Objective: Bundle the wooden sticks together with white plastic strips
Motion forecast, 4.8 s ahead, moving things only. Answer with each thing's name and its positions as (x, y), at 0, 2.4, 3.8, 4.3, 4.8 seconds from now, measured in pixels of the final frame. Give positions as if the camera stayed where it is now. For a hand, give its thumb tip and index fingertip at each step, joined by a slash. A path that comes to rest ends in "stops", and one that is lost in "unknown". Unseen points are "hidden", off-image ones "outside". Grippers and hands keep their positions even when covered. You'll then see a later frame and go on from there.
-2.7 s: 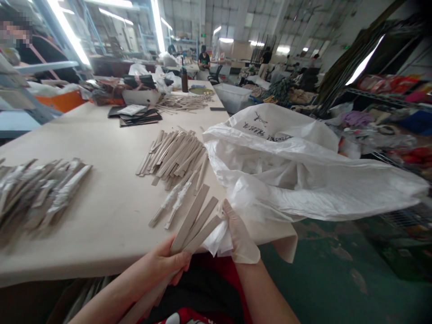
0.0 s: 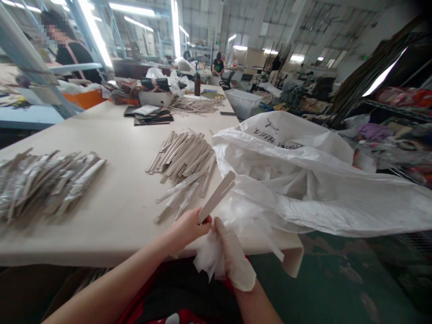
bunch of white plastic strips: (219, 236) (211, 250) (219, 247) (218, 250) (240, 235)
handful of flat wooden sticks: (203, 214) (191, 226) (203, 212) (202, 214) (180, 255)
left hand: (210, 225)/(208, 227) (196, 230)/(191, 239) (212, 220)/(206, 223) (211, 219)/(204, 225) (194, 250)/(189, 257)
right hand: (214, 220)/(209, 223) (217, 219)/(210, 232) (209, 231)/(208, 235) (209, 233)/(209, 242) (233, 211)/(235, 221)

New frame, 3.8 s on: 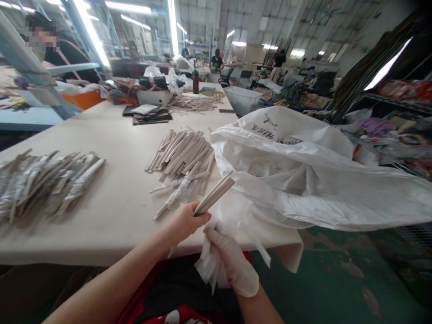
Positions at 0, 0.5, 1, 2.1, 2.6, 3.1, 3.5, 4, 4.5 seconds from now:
bunch of white plastic strips: (217, 243) (216, 246) (238, 231) (211, 239) (228, 231) (222, 238) (216, 240) (217, 244) (234, 237)
handful of flat wooden sticks: (200, 209) (200, 211) (178, 251) (184, 227) (189, 229) (163, 193) (203, 218) (201, 214) (186, 239)
left hand: (210, 216)/(204, 219) (209, 216)/(202, 222) (192, 246)/(187, 253) (191, 223)/(192, 227) (195, 233)/(188, 242) (169, 190)/(168, 198) (212, 222)/(208, 227) (208, 217)/(201, 224) (190, 244)/(186, 246)
right hand: (207, 228)/(206, 232) (207, 230)/(208, 238) (231, 207)/(233, 218) (206, 224)/(208, 228) (224, 210)/(218, 221) (223, 212)/(218, 207) (214, 217)/(207, 217) (208, 225)/(213, 237) (225, 211)/(223, 212)

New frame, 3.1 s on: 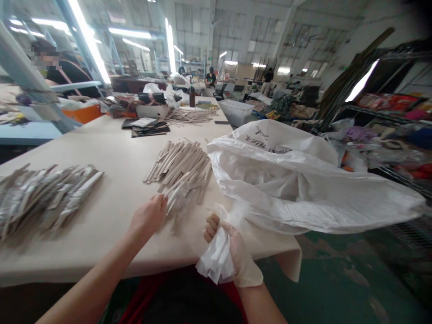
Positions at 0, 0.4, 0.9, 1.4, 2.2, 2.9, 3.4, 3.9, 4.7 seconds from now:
bunch of white plastic strips: (221, 245) (215, 248) (217, 252) (233, 244) (234, 232) (233, 241) (214, 249) (221, 251) (224, 249)
handful of flat wooden sticks: (162, 202) (202, 226) (200, 222) (186, 248) (185, 240) (189, 247) (200, 230) (193, 230) hidden
small bunch of plastic-wrapped sticks: (178, 198) (178, 198) (178, 198) (178, 198) (178, 198) (178, 198) (178, 198) (178, 198) (191, 194)
left hand: (169, 199)/(167, 208) (211, 229)/(208, 235) (207, 224)/(200, 232) (189, 252)/(186, 255) (193, 241)/(188, 243) (193, 246)/(198, 240) (196, 236)/(196, 234) (189, 229)/(188, 235) (172, 219)/(178, 199)
right hand: (221, 219)/(216, 214) (213, 224)/(206, 225) (207, 232)/(213, 245) (224, 218)/(221, 219) (220, 220)/(219, 232) (214, 229)/(215, 229) (218, 224)/(217, 233) (223, 224)/(216, 225) (226, 219)/(218, 217)

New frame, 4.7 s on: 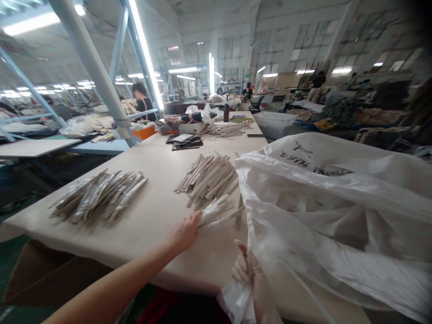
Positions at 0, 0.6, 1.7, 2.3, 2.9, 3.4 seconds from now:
bunch of white plastic strips: (242, 288) hidden (237, 276) (270, 290) (275, 292) (258, 272)
small bunch of plastic-wrapped sticks: (211, 212) (130, 190) (142, 194) stops
single flat wooden stick: (239, 214) (239, 214) (239, 214) (239, 214) (241, 205) (230, 229)
left hand: (192, 233)/(200, 213) (131, 202)/(129, 194) unknown
right hand: (248, 250)/(238, 244) (248, 253)/(236, 245) (227, 260)/(224, 259) (261, 273)/(257, 264) (276, 276)/(266, 292) (256, 247)/(253, 257)

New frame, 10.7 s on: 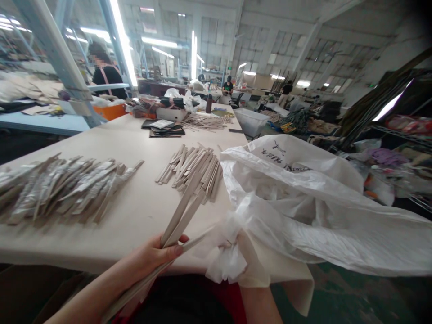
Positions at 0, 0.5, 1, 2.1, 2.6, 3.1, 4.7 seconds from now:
bunch of white plastic strips: (280, 298) outside outside (253, 313) (273, 316) (292, 308) (301, 314)
handful of flat wooden sticks: (165, 248) (240, 279) (256, 283) (222, 267) (210, 263) (185, 229) (241, 267)
plastic-wrapped wooden stick: hidden hidden hidden (236, 271) (227, 271) (194, 230) (204, 216)
left hand: (183, 247)/(185, 243) (261, 297)/(252, 285) (277, 309)/(269, 300) (233, 283)/(227, 280) (224, 275)/(219, 273) (196, 232)/(189, 233) (258, 275)/(248, 279)

